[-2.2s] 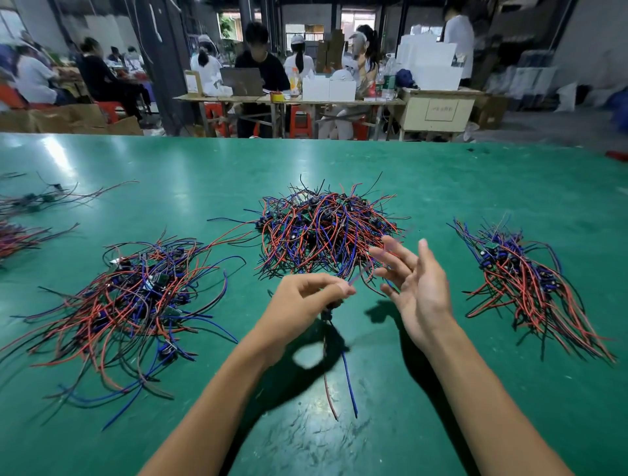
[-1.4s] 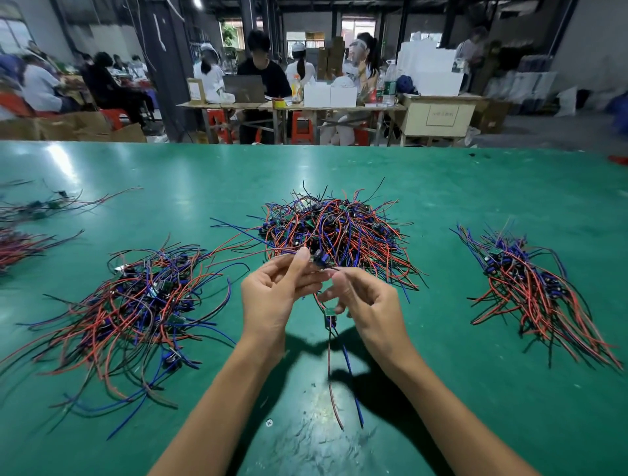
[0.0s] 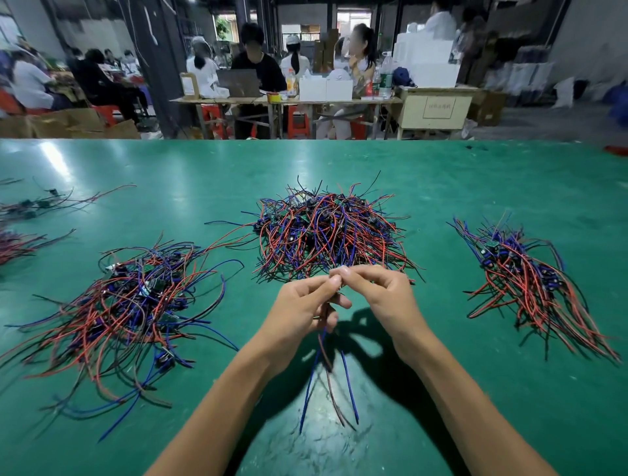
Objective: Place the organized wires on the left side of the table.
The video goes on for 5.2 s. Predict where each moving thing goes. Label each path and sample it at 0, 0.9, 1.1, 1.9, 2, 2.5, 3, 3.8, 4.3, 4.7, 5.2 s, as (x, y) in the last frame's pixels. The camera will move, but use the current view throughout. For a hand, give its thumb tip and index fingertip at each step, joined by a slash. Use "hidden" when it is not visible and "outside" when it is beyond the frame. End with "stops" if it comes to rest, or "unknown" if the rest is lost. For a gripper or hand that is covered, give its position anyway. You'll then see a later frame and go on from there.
small circuit board with red, blue and black wires: (326, 302) (268, 259) (136, 245) hidden hidden hidden hidden hidden hidden hidden hidden
small circuit board with red, blue and black wires: (328, 324) (328, 324) (328, 324) (317, 293) (318, 300) (307, 300) (305, 305) (325, 328) (316, 322) (327, 344) (302, 298)
left hand: (341, 276)/(355, 284) (279, 249)/(286, 254) (145, 235)/(142, 239) (315, 274)/(325, 283) (315, 278)/(324, 289) (306, 277)/(318, 278) (303, 281)/(314, 288) (344, 308)/(350, 326) (331, 302)/(339, 318) (347, 323)/(356, 341) (306, 272)/(325, 267)
right hand: (339, 269)/(333, 272) (376, 252)/(360, 249) (308, 320)/(320, 300) (315, 307)/(307, 284) (311, 320)/(307, 290) (313, 315)/(321, 313) (311, 315)/(315, 320) (328, 283)/(315, 295) (327, 286)/(312, 293) (371, 267)/(354, 265) (309, 322)/(319, 313)

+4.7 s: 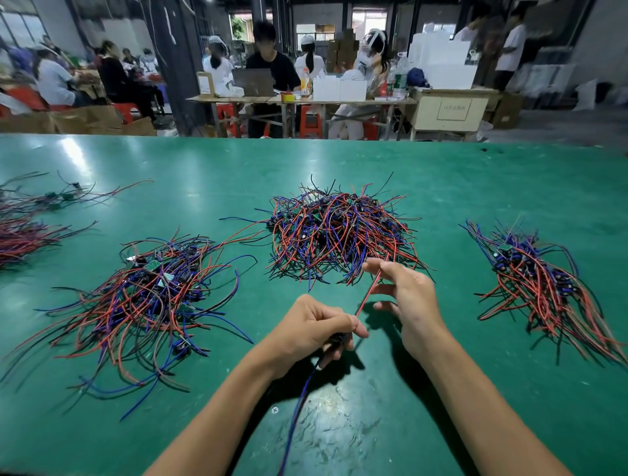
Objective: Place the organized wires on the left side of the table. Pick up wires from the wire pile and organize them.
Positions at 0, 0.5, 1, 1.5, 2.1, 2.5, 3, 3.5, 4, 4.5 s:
small circuit board with red, blue and black wires: (338, 339) (315, 293) (320, 281) (335, 273) (377, 271) (349, 306) (338, 308) (337, 320) (345, 333) (345, 316)
left hand: (358, 319)/(366, 337) (319, 267)/(337, 264) (311, 269)/(317, 264) (316, 267)/(318, 266) (286, 261)/(291, 251) (344, 283)/(354, 287) (338, 294)/(350, 298) (345, 305)/(352, 314) (358, 322)/(362, 328) (343, 298)/(355, 306)
right hand: (382, 266)/(365, 263) (319, 317)/(330, 309) (336, 272)/(330, 289) (351, 263)/(343, 275) (378, 254)/(374, 267) (346, 278)/(358, 297) (335, 281)/(329, 283) (349, 283)/(335, 288) (398, 258)/(385, 257) (371, 260)/(359, 256)

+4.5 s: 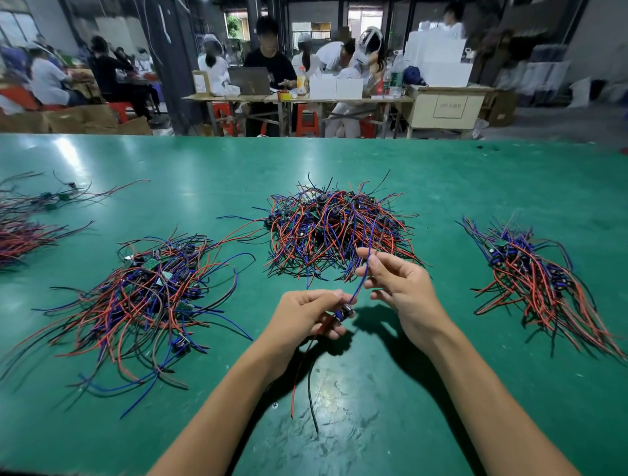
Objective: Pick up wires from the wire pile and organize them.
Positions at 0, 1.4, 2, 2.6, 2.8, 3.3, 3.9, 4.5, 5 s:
small circuit board with red, blue and black wires: (343, 312) (350, 266) (403, 271) (497, 252) hidden hidden hidden hidden hidden
small circuit board with red, blue and black wires: hidden hidden hidden hidden hidden hidden (381, 246) (389, 262) (398, 258)
left hand: (341, 294)/(353, 302) (326, 283)/(334, 274) (324, 292)/(331, 284) (321, 296)/(331, 289) (323, 296)/(333, 289) (323, 295)/(333, 291) (336, 286)/(343, 272) (390, 270)/(394, 252) (380, 259)/(386, 270)
right hand: (369, 256)/(357, 253) (373, 258)/(376, 242) (418, 236)/(420, 226) (485, 254)/(511, 245) (487, 257)/(495, 237) (414, 239)/(421, 239) (421, 238)/(421, 243) (469, 207)/(456, 222) (467, 214)/(452, 218)

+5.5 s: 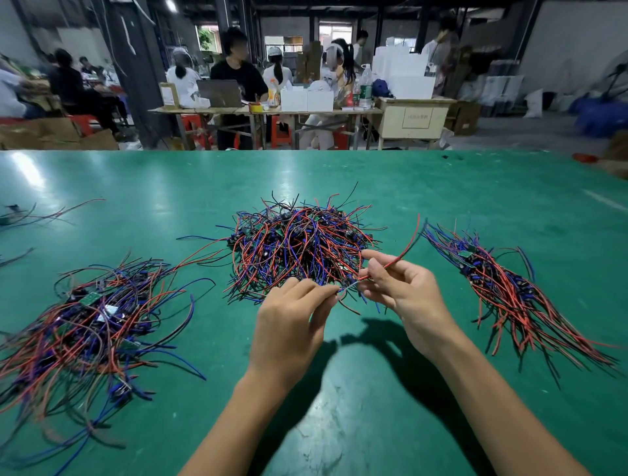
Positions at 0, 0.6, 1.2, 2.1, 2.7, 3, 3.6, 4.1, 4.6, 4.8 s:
small circuit board with red, blue and black wires: (351, 285) (345, 298) (343, 324) (342, 351) (332, 310) (308, 292) (375, 282) (335, 318) (334, 327) (346, 341)
left hand: (334, 295)/(335, 289) (352, 320)/(334, 294) (349, 304)/(363, 313) (357, 335)/(359, 345) (332, 291)/(344, 292) (299, 282)/(303, 279) (322, 294)/(326, 278) (337, 300)/(348, 306) (342, 313)/(351, 325) (357, 326)/(366, 336)
right hand: (369, 263)/(362, 256) (373, 263)/(367, 248) (348, 276)/(336, 265) (367, 279)/(350, 281) (352, 277)/(352, 273) (314, 301)/(315, 299) (362, 266)/(357, 277) (335, 289)/(327, 291) (342, 293)/(325, 301) (379, 277)/(361, 278)

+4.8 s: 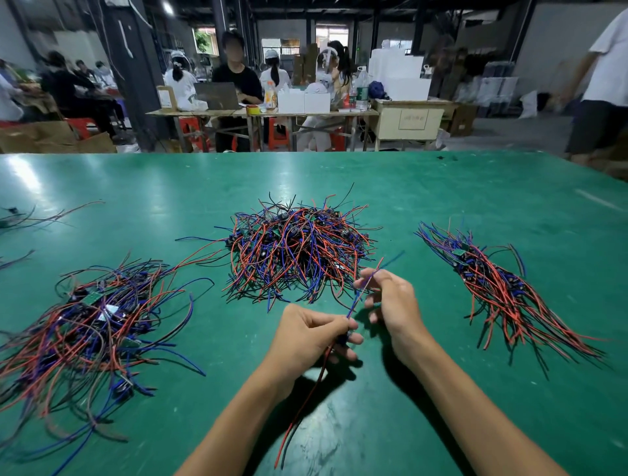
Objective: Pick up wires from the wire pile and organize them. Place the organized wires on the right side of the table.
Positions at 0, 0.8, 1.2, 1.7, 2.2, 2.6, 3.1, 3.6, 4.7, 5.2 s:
small circuit board with red, blue and black wires: (341, 337) (347, 341) (334, 330) (334, 304) (331, 282) (343, 293) (458, 244) hidden hidden hidden
small circuit board with red, blue and black wires: hidden hidden hidden hidden hidden hidden hidden hidden (306, 269) (285, 307)
left hand: (352, 322)/(360, 332) (355, 330)/(362, 342) (342, 313)/(352, 320) (321, 306)/(325, 312) (322, 298)/(321, 290) (329, 294)/(328, 309) (315, 291)/(321, 309) (314, 294)/(321, 313) (272, 279)/(289, 284) (278, 273)/(306, 280)
right hand: (374, 275)/(357, 276) (375, 277)/(360, 276) (353, 266)/(336, 278) (358, 271)/(349, 272) (363, 267)/(355, 258) (357, 265)/(343, 269) (454, 238)/(471, 239) (388, 273)/(396, 279) (306, 262)/(308, 261) (307, 307)/(290, 295)

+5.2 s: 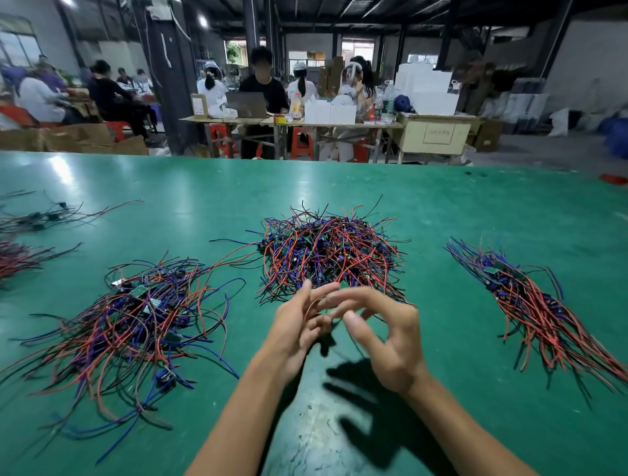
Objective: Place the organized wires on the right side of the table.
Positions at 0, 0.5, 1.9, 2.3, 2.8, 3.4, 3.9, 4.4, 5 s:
small circuit board with red, blue and black wires: (319, 312) (342, 320) (361, 292) (233, 245) hidden hidden hidden hidden hidden
small circuit board with red, blue and black wires: hidden hidden hidden (362, 315) (363, 317) (333, 307) (142, 284) hidden hidden
small circuit board with red, blue and black wires: hidden hidden hidden hidden hidden hidden hidden (297, 239) (356, 279)
left hand: (314, 279)/(341, 287) (349, 312)/(355, 302) (358, 290)/(365, 302) (247, 260)/(255, 239) (288, 273)/(296, 270) (332, 296)/(339, 312) (208, 269)/(175, 263) (301, 228)/(296, 235) (363, 310)/(360, 317)
right hand: (348, 313)/(332, 300) (348, 293)/(347, 299) (360, 290)/(358, 288) (339, 312)/(357, 309) (366, 316)/(362, 294) (334, 312)/(344, 299) (332, 315)/(327, 312) (336, 315)/(329, 315) (359, 283)/(347, 290)

